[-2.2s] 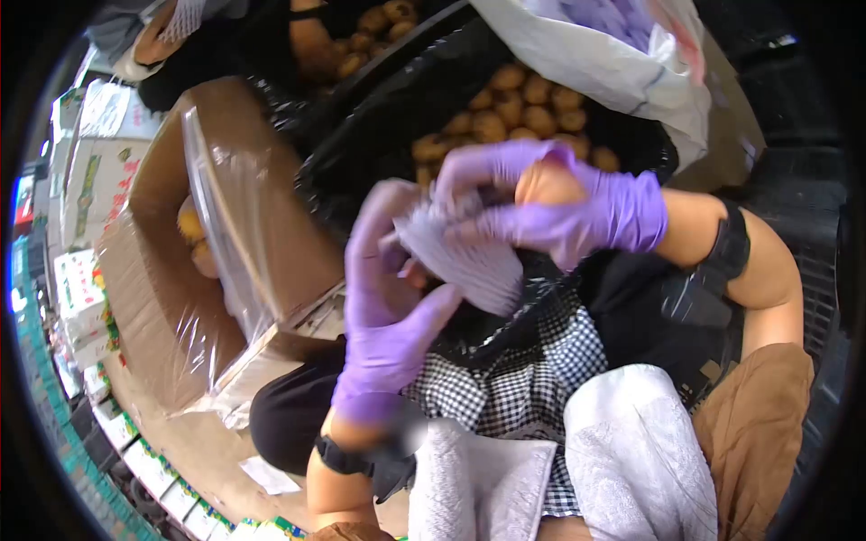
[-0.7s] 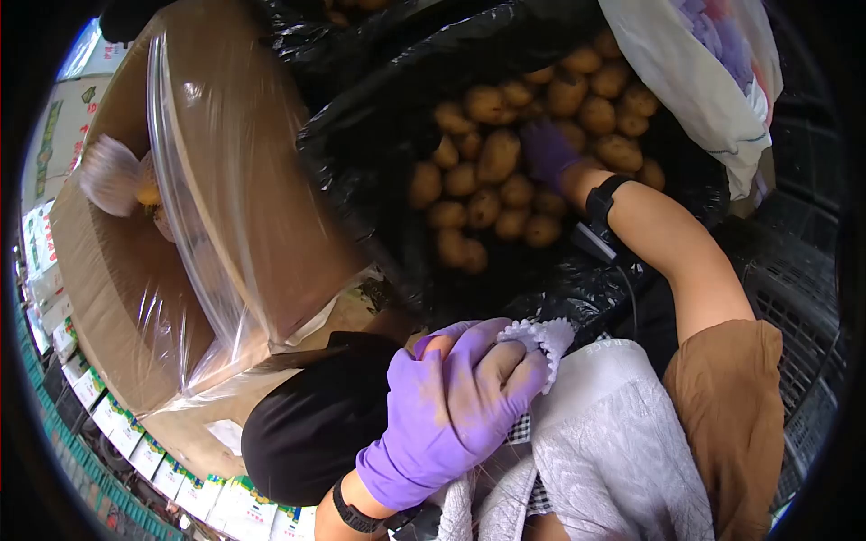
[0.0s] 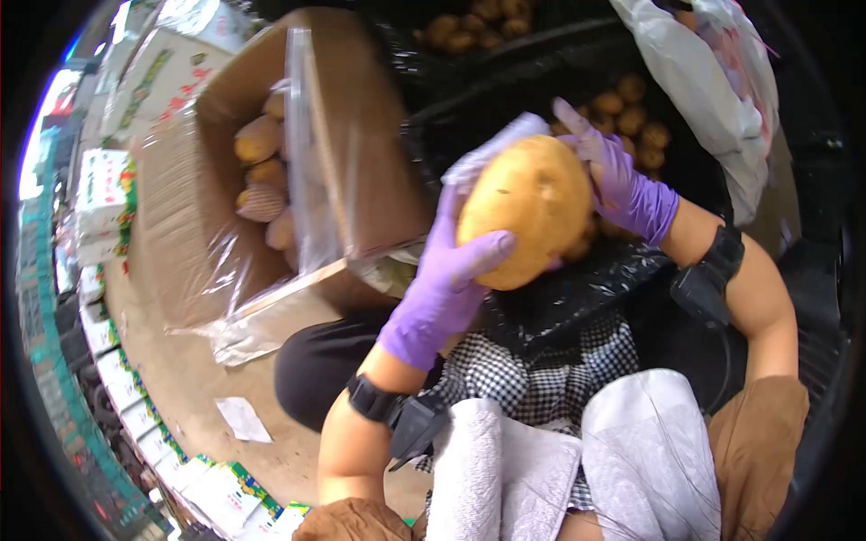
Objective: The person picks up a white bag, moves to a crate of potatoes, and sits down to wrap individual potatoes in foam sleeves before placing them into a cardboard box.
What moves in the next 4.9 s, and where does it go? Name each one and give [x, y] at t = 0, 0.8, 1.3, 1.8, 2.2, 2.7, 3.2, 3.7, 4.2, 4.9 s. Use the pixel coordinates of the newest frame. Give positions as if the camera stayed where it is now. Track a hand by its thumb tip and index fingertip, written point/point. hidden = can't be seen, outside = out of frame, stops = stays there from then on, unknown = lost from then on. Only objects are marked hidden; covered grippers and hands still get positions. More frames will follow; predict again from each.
lilac foam net sleeve: [492, 149] [453, 197] hidden hidden hidden hidden hidden hidden hidden hidden
yellow potato: [525, 211] [460, 181] hidden hidden hidden hidden hidden hidden hidden hidden
lilac foam net sleeve: hidden hidden hidden [556, 211] [575, 260] [598, 301] [593, 287] [582, 286] [580, 287] [535, 229]
left hand: [521, 240]/[505, 159] [393, 208]/[406, 185] [351, 167]/[380, 138] [561, 238]/[525, 158] [558, 261]/[544, 232] [573, 328]/[573, 300] [569, 314]/[569, 289] [563, 313]/[557, 293] [560, 312]/[551, 289] [513, 249]/[500, 218]
right hand: [549, 180]/[530, 149] [532, 240]/[525, 215] [708, 88]/[720, 91] [578, 263]/[554, 221] [558, 223]/[553, 214] [593, 139]/[600, 117] [603, 157]/[601, 137] [638, 142]/[629, 112] [628, 208]/[622, 197] [647, 223]/[639, 209]

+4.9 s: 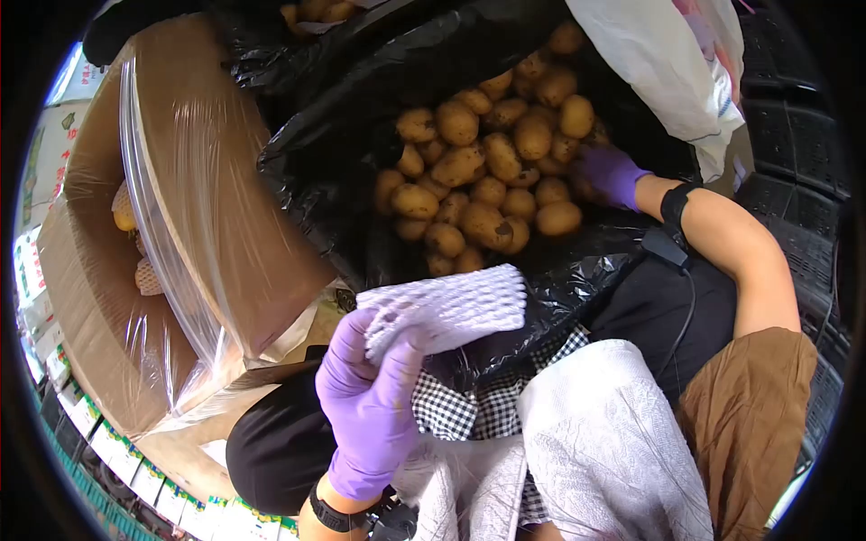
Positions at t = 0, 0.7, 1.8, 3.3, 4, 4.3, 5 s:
lilac foam net sleeve: [444, 310] [303, 263] hidden hidden hidden hidden hidden
lilac foam net sleeve: hidden hidden [650, 4] [395, 268] [378, 239] [380, 132] [115, 296]
yellow potato: hidden hidden hidden hidden [534, 125] [376, 202] [113, 299]
left hand: [417, 349]/[392, 304] [345, 468]/[307, 253] [366, 256]/[367, 198] [400, 262]/[386, 235] [378, 261]/[347, 224] [393, 324]/[352, 187] [141, 352]/[167, 283]
right hand: [589, 190]/[578, 173] [392, 277]/[335, 213] [689, 78]/[679, 10] [533, 169]/[511, 122] [546, 113]/[534, 102] [413, 107]/[383, 126] [431, 240]/[420, 220]

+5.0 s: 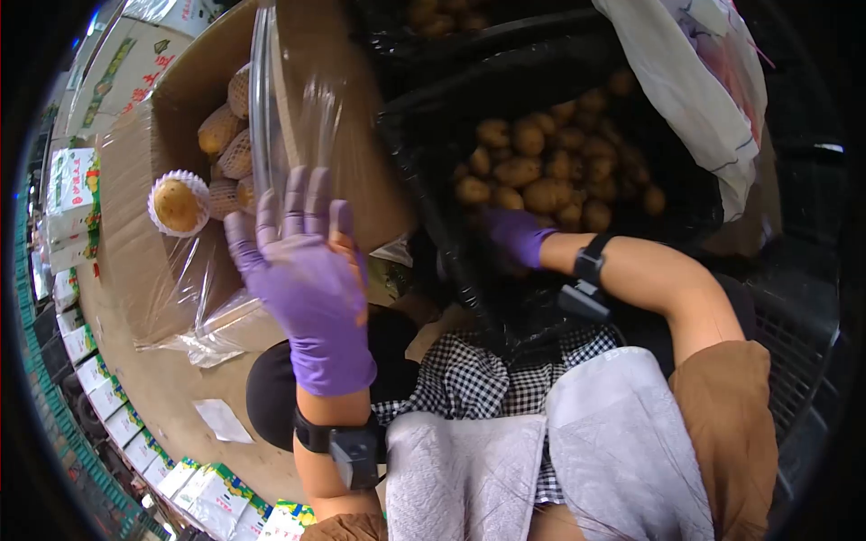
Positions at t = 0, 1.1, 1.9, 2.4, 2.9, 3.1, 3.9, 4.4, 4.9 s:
lilac foam net sleeve: [179, 203] [204, 173] stops
yellow potato: [176, 204] [202, 181] stops
lilac foam net sleeve: hidden [483, 242] [439, 241] [448, 171] [449, 166] [204, 186] hidden hidden hidden
yellow potato: hidden hidden hidden [553, 179] [516, 137] [212, 172] hidden hidden hidden
bunch of lilac foam sleeves: hidden hidden hidden hidden hidden hidden [684, 50] [689, 33] outside
left hand: [230, 213]/[272, 176] [510, 233]/[497, 211] [460, 191]/[442, 168] [523, 213]/[473, 142] [494, 222]/[433, 158] [278, 227]/[256, 198] [347, 137]/[385, 116] [394, 122]/[427, 107] [391, 151]/[429, 128]
right hand: [489, 232]/[482, 214] [588, 184]/[562, 155] [598, 155]/[591, 137] [584, 145]/[559, 138] [599, 173]/[589, 149] [708, 35]/[703, 25] [656, 67]/[658, 42] [674, 60]/[676, 40] outside

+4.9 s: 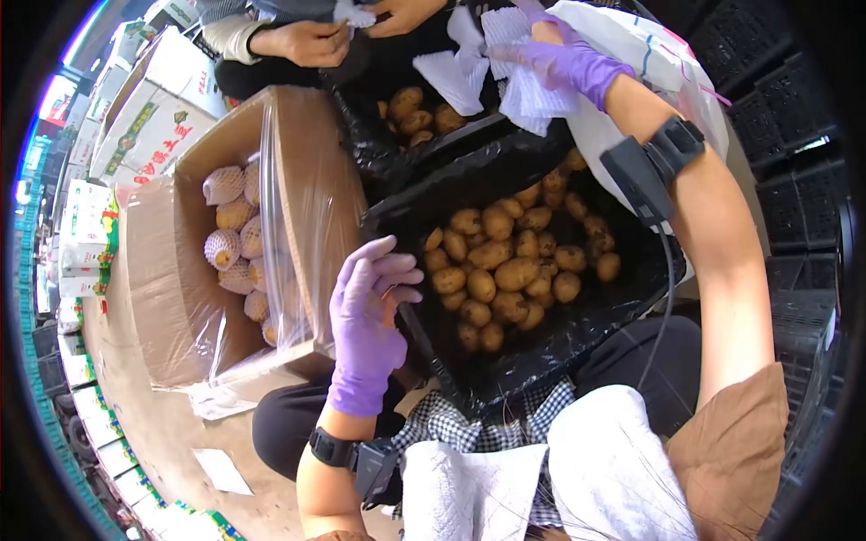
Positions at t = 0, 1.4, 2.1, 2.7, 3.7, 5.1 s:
lilac foam net sleeve: hidden [476, 284] [407, 275] [401, 242] hidden hidden
yellow potato: hidden [550, 214] [469, 259] [425, 292] hidden hidden
lilac foam net sleeve: hidden [543, 304] [543, 304] [543, 304] [532, 312] [529, 264]
left hand: [363, 264]/[389, 244] [469, 294]/[457, 275] [446, 297]/[433, 245] [406, 323]/[403, 252] [425, 285]/[434, 273] [524, 267]/[514, 252]
right hand: [506, 77]/[502, 51] [551, 192]/[549, 186] [481, 218]/[456, 219] [431, 245]/[416, 231] [542, 322]/[530, 317] [520, 242]/[512, 231]

